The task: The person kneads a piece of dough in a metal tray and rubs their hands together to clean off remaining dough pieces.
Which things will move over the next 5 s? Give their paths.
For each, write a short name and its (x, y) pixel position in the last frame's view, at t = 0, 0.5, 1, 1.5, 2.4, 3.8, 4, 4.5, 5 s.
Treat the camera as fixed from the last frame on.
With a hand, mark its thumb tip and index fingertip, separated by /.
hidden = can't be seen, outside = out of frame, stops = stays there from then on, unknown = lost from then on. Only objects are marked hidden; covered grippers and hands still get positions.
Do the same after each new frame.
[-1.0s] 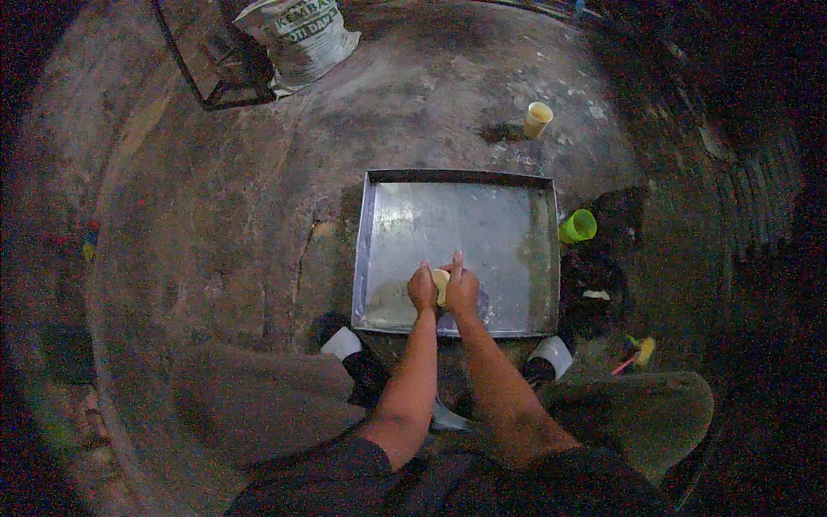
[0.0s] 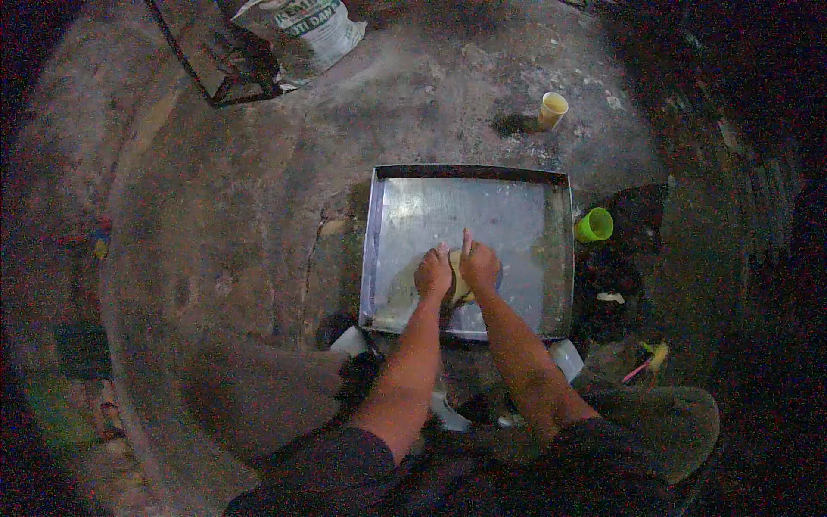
pale yellow dough lump: (457, 277) (474, 283) (452, 290) (461, 269) (476, 294) (464, 279) (462, 285) (449, 278) (455, 274)
left hand: (443, 247)/(439, 257) (476, 293)/(466, 275) (444, 285)/(441, 277) (432, 243)/(424, 238) (468, 262)/(460, 274) (453, 277)/(444, 249) (450, 288)/(448, 261) (442, 279)/(445, 264) (445, 267)/(445, 260)
right hand: (467, 234)/(471, 250) (479, 246)/(487, 256) (453, 259)/(463, 264) (442, 225)/(451, 234) (489, 262)/(492, 276) (493, 286)/(495, 283) (472, 290)/(476, 287) (464, 248)/(469, 250) (455, 224)/(463, 235)

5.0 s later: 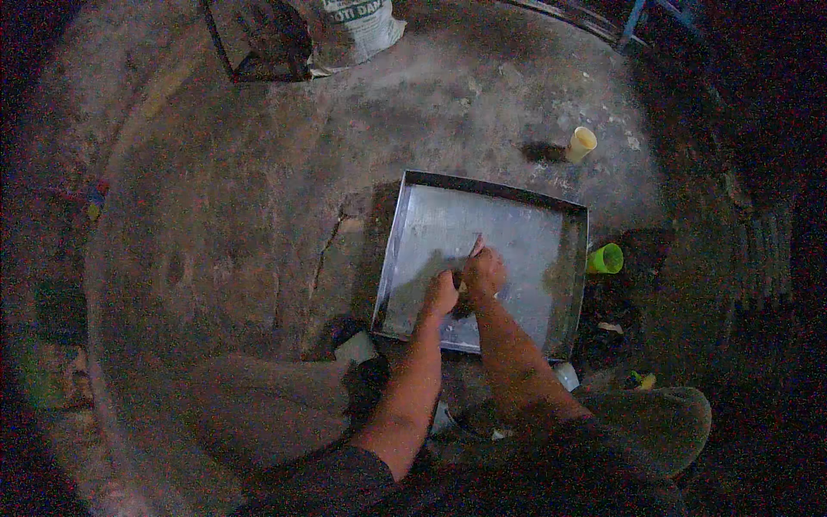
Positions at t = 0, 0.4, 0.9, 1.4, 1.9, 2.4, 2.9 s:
pale yellow dough lump: (467, 291) (478, 281) (473, 296) (476, 310) (479, 282) (525, 304) (497, 303)
left hand: (456, 282)/(456, 275) (468, 279)/(462, 276) (466, 290)/(463, 279) (447, 273)/(446, 270) (482, 287)/(460, 265) (513, 315)/(515, 295) (486, 305)/(492, 292)
right hand: (477, 244)/(480, 254) (486, 236)/(490, 242) (467, 261)/(473, 273) (471, 268)/(479, 282) (488, 238)/(488, 255) (529, 262)/(535, 259) (515, 274)/(518, 288)

